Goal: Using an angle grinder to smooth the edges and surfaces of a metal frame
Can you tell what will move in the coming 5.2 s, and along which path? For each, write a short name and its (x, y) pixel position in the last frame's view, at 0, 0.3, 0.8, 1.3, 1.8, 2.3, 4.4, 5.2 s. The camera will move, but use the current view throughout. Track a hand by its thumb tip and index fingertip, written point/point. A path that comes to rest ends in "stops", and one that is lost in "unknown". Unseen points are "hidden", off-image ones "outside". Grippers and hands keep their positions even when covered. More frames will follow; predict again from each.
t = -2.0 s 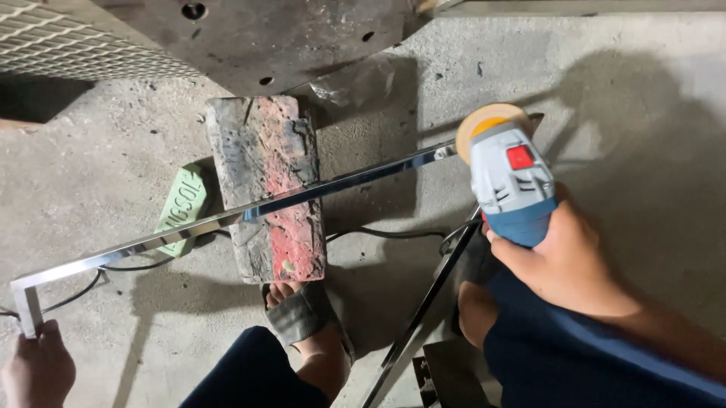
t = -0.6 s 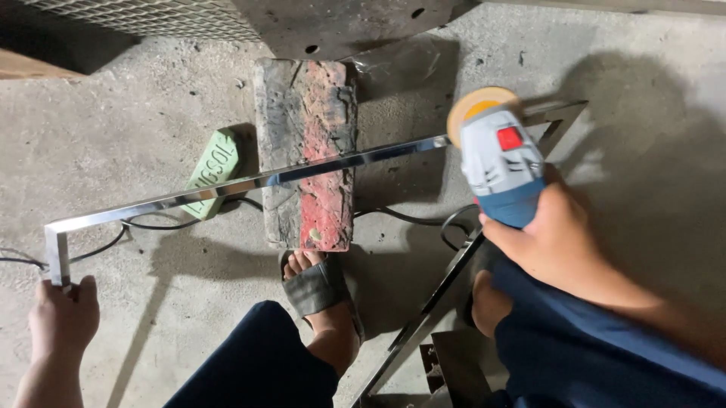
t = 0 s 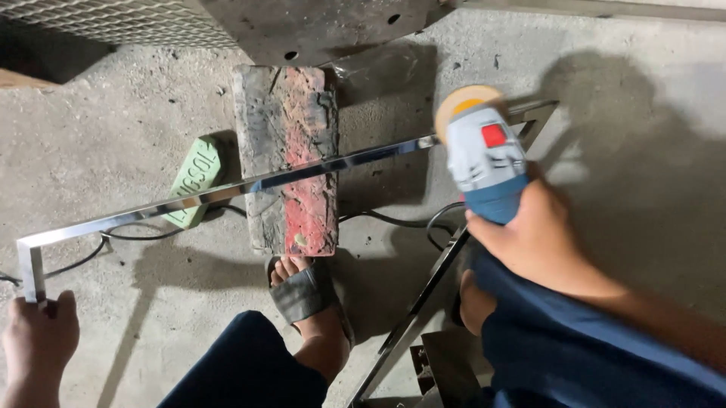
blue and grey angle grinder: (492, 179) (472, 188) (499, 202) (579, 184) (607, 175) (551, 138) (584, 115) (432, 153)
shiny metal tube frame: (278, 178) (281, 175) (288, 152) (308, 160) (319, 123) (328, 121) (374, 113) (330, 97)
left hand: (67, 293)/(37, 309) (70, 293)/(40, 309) (64, 285)/(52, 302) (70, 256)/(64, 279) (67, 237)/(52, 262) (77, 225)/(63, 247) (134, 194)/(123, 214) (177, 174)/(162, 177)
right hand: (469, 216)/(495, 186) (460, 225)/(490, 178) (475, 235)/(488, 215) (534, 209)/(558, 185) (552, 199)/(574, 182) (517, 172)/(549, 152) (534, 164)/(563, 118) (405, 199)/(443, 138)

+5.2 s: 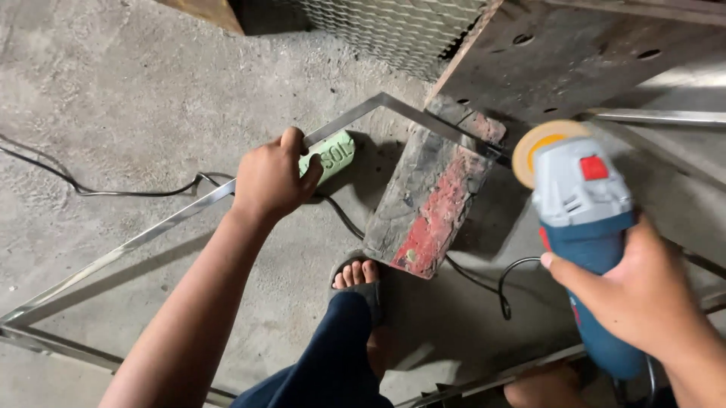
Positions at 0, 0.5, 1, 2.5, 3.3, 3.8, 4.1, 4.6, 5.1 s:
blue and grey angle grinder: (586, 232) (593, 256) (580, 218) (567, 244) (507, 212) (472, 193) (492, 196) (484, 186) (480, 185)
shiny metal tube frame: (488, 151) (532, 151) (506, 137) (506, 176) (454, 141) (408, 135) (432, 126) (423, 128) (424, 128)
left hand: (315, 155)/(299, 153) (372, 148)/(346, 130) (370, 137)/(338, 135) (388, 195)/(334, 178) (393, 204)/(337, 166) (392, 204)/(342, 168) (393, 204)/(346, 168) (396, 198)/(347, 162) (393, 205)/(342, 162)
right hand: (550, 261)/(593, 223) (566, 279)/(592, 255) (550, 246)/(596, 225) (541, 269)/(580, 252) (480, 233)/(524, 227) (453, 222)/(487, 211) (466, 215)/(507, 212) (456, 206)/(502, 191) (452, 198)/(501, 191)

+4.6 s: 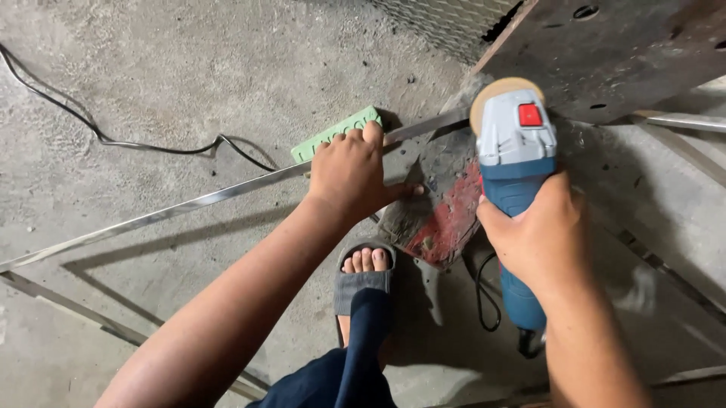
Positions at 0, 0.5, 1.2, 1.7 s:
blue and grey angle grinder: (517, 184) (513, 182) (500, 186) (508, 211)
shiny metal tube frame: (459, 116) (459, 116) (446, 122) (462, 115)
right hand: (485, 202)/(536, 192) (482, 193)/(536, 190) (475, 198)/(530, 184) (471, 222)/(518, 211)

